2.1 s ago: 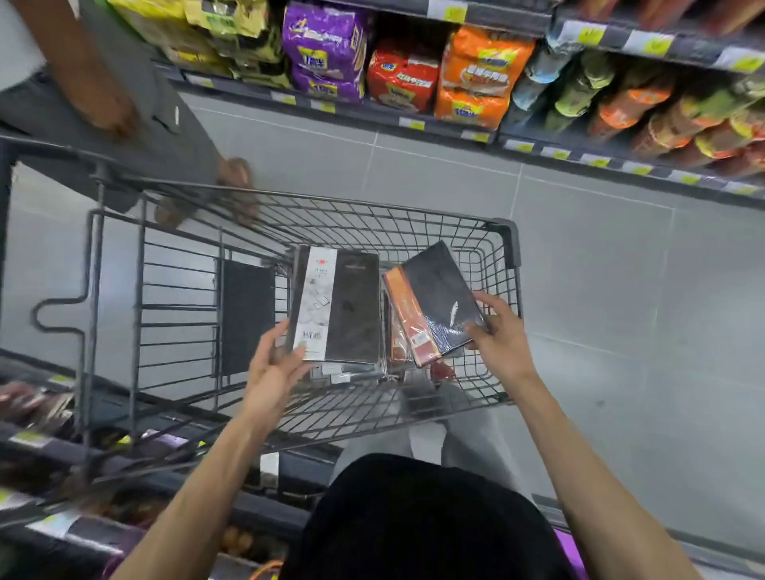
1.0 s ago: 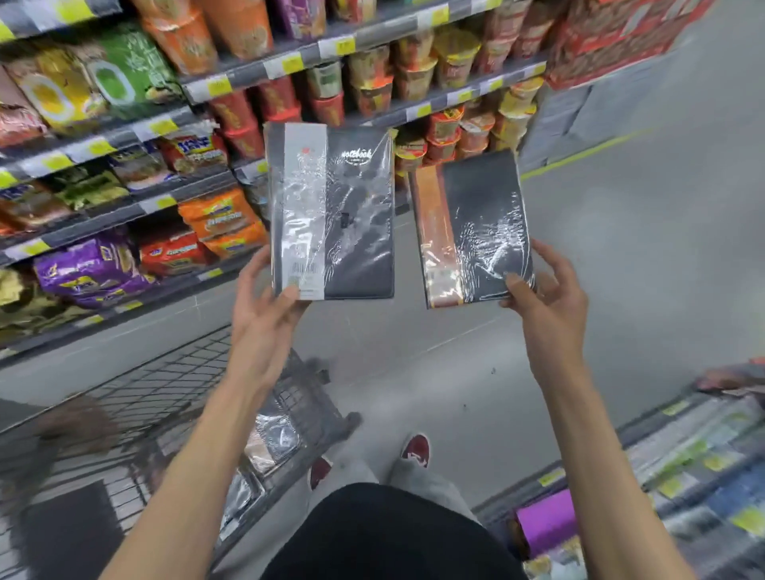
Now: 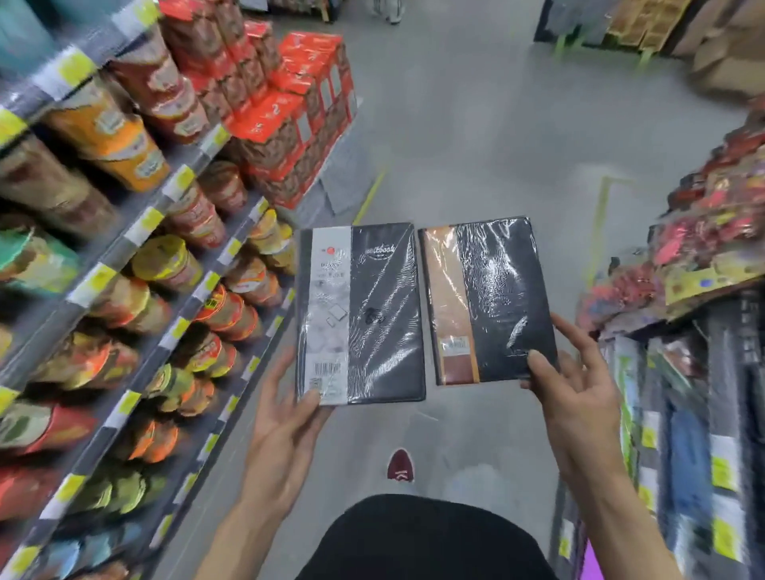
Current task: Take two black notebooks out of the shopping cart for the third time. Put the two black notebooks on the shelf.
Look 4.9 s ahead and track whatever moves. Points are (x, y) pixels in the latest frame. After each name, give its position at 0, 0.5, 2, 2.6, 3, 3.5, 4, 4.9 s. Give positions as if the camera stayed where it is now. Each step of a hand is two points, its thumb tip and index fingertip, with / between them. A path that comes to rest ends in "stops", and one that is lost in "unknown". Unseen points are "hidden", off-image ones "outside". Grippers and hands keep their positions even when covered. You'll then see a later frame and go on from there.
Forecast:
black notebook with white band: (361, 313) (496, 179) (713, 345) (753, 380) (759, 387) (764, 390) (764, 388) outside
black notebook with orange band: (489, 300) (600, 215) (720, 430) (762, 479) (764, 487) outside outside outside
left hand: (316, 393)/(299, 347) (438, 224)/(437, 192) (651, 314)/(685, 313) (706, 349)/(743, 344) (723, 353)/(753, 348) (745, 353)/(764, 352) (744, 360)/(760, 350) outside
right hand: (528, 357)/(547, 318) (619, 267)/(650, 237) (665, 455)/(703, 482) (725, 507)/(755, 526) (740, 513)/outside (763, 518)/outside (753, 507)/outside outside

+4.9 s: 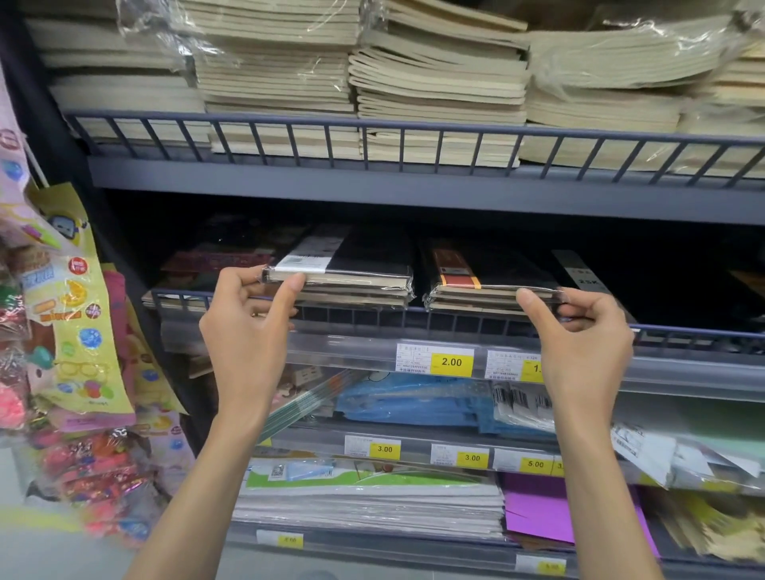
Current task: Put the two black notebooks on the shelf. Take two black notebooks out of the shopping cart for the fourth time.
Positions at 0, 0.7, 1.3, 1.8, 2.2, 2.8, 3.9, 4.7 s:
left hand: (297, 270)/(269, 272) (297, 267)/(270, 266) (296, 267)/(270, 267) (291, 277)/(265, 269) (259, 342)/(248, 316) (206, 40)/(200, 92) unknown
right hand: (528, 287)/(557, 290) (526, 283)/(553, 290) (528, 291)/(554, 296) (534, 309)/(558, 301) (519, 373)/(535, 335) outside unknown

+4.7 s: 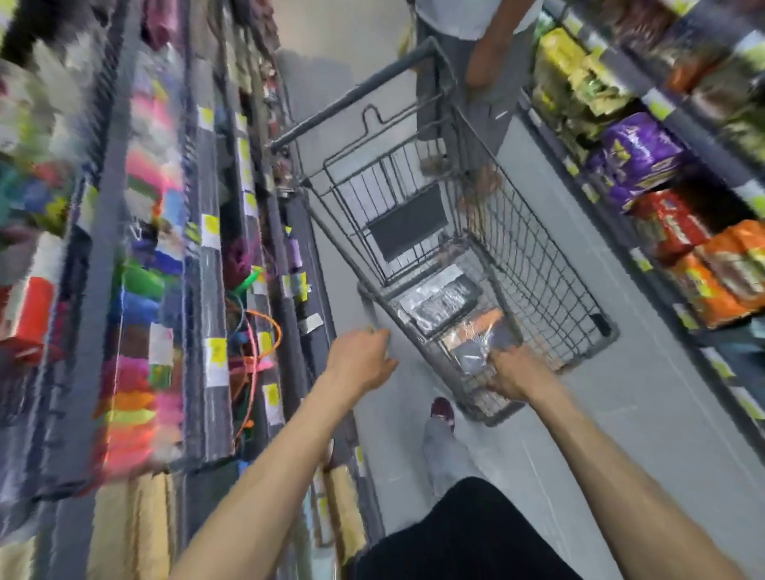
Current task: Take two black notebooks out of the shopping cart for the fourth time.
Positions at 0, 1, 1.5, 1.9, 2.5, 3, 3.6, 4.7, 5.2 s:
black notebook with white band: (438, 299) (438, 299) (438, 299) (444, 298) (458, 277) (451, 250) (580, 188) hidden hidden
black notebook with orange band: (478, 341) (478, 341) (478, 341) (486, 335) (498, 314) (515, 291) (665, 281) hidden hidden
left hand: (394, 357)/(381, 338) (414, 288)/(419, 283) (415, 306)/(420, 287) (420, 311)/(407, 298) (434, 276)/(440, 262) (419, 244)/(430, 232) (497, 182)/(519, 156) outside unknown
right hand: (483, 386)/(494, 369) (481, 349)/(490, 350) (466, 350)/(504, 352) (466, 357)/(511, 358) (494, 331)/(512, 327) (518, 317)/(538, 304) (635, 351)/(704, 345) unknown

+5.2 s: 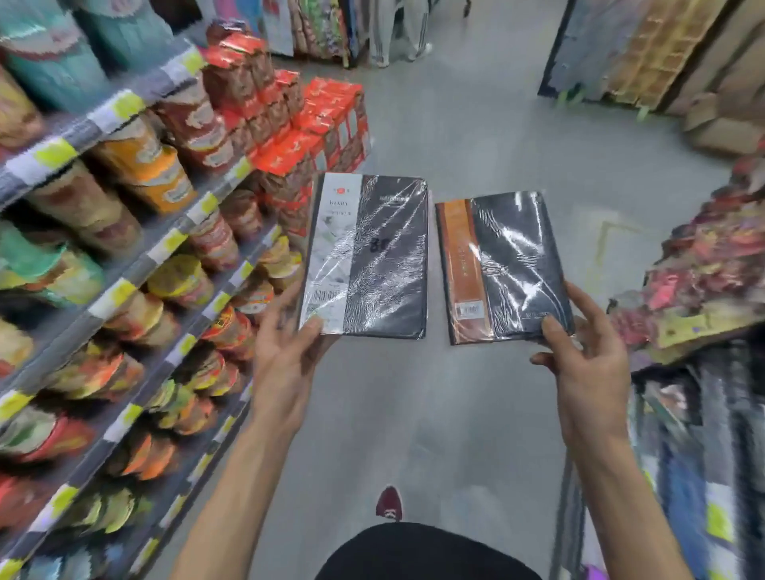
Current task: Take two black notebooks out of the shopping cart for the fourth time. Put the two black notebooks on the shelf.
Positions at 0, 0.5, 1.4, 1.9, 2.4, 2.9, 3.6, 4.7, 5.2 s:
black notebook with white band: (365, 255) (538, 200) (685, 310) (713, 383) (741, 415) (753, 423) (738, 424) outside outside
black notebook with orange band: (504, 268) (655, 257) (725, 426) (734, 507) (758, 549) outside (754, 532) outside outside
left hand: (322, 319)/(307, 286) (485, 228)/(484, 203) (629, 284)/(642, 278) (654, 347)/(674, 345) (687, 378)/(708, 376) (718, 391)/(738, 387) (727, 397)/(743, 389) (760, 412)/(762, 396) outside
right hand: (549, 319)/(569, 284) (673, 312)/(713, 292) (682, 449)/(725, 477) (681, 521)/(719, 551) (703, 556)/outside (729, 550)/outside (724, 541)/outside outside outside

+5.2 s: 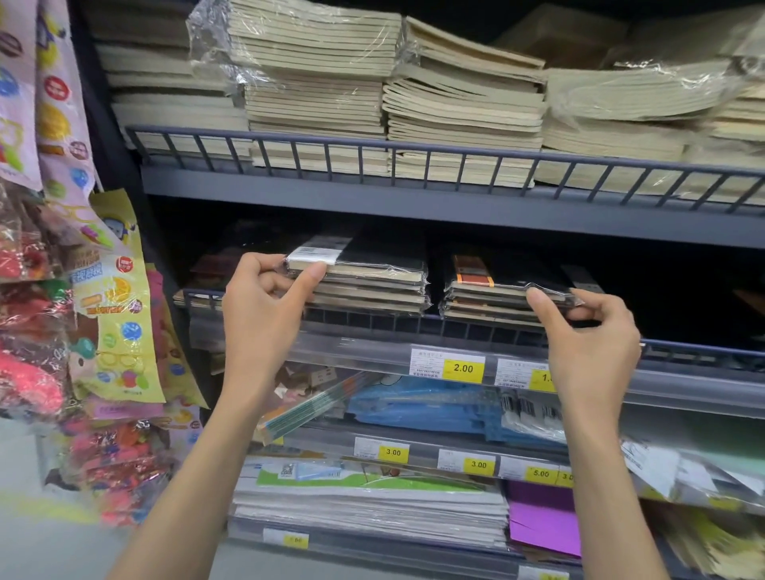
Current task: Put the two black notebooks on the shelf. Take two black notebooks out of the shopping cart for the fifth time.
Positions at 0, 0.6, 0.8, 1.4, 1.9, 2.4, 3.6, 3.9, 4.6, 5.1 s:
left hand: (319, 258)/(288, 261) (324, 256)/(292, 257) (323, 253)/(293, 254) (311, 272)/(294, 258) (306, 279)/(295, 270) (374, 179)/(349, 184) unknown
right hand: (540, 286)/(568, 291) (538, 284)/(570, 289) (538, 284)/(570, 289) (535, 315)/(573, 302) (558, 355)/(593, 327) outside/(732, 226) unknown

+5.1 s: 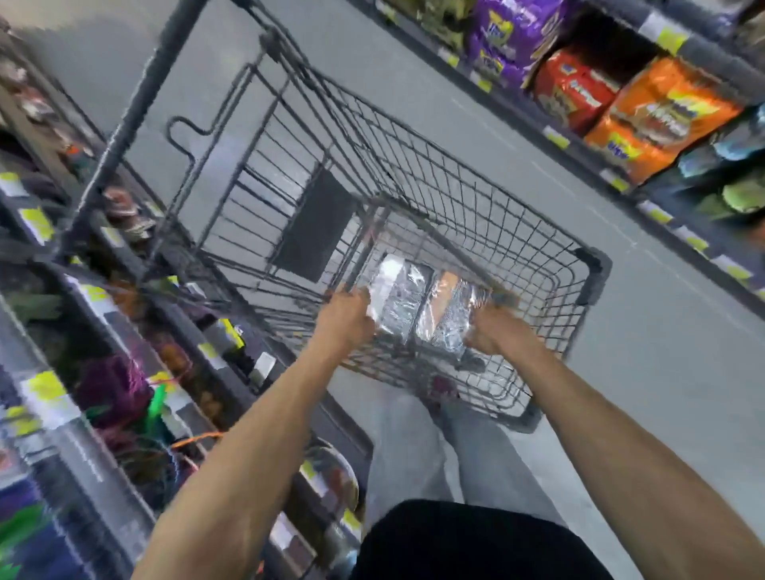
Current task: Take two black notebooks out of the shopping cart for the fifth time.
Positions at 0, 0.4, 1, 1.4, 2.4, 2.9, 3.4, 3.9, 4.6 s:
black notebook with white band: (396, 295) (396, 295) (395, 296) (395, 295) (391, 251) (416, 206) (623, 216) outside outside
black notebook with orange band: (452, 313) (452, 313) (453, 313) (453, 311) (468, 282) (548, 271) outside outside hidden
left hand: (364, 321)/(364, 304) (362, 306)/(363, 291) (373, 330)/(359, 310) (366, 327)/(363, 317) (361, 254)/(361, 239) (361, 214)/(362, 196) (519, 270)/(530, 218) outside outside
right hand: (473, 343)/(479, 333) (458, 332)/(470, 330) (439, 345)/(467, 342) (448, 348)/(460, 350) (478, 299)/(491, 287) (571, 316)/(597, 297) outside outside unknown

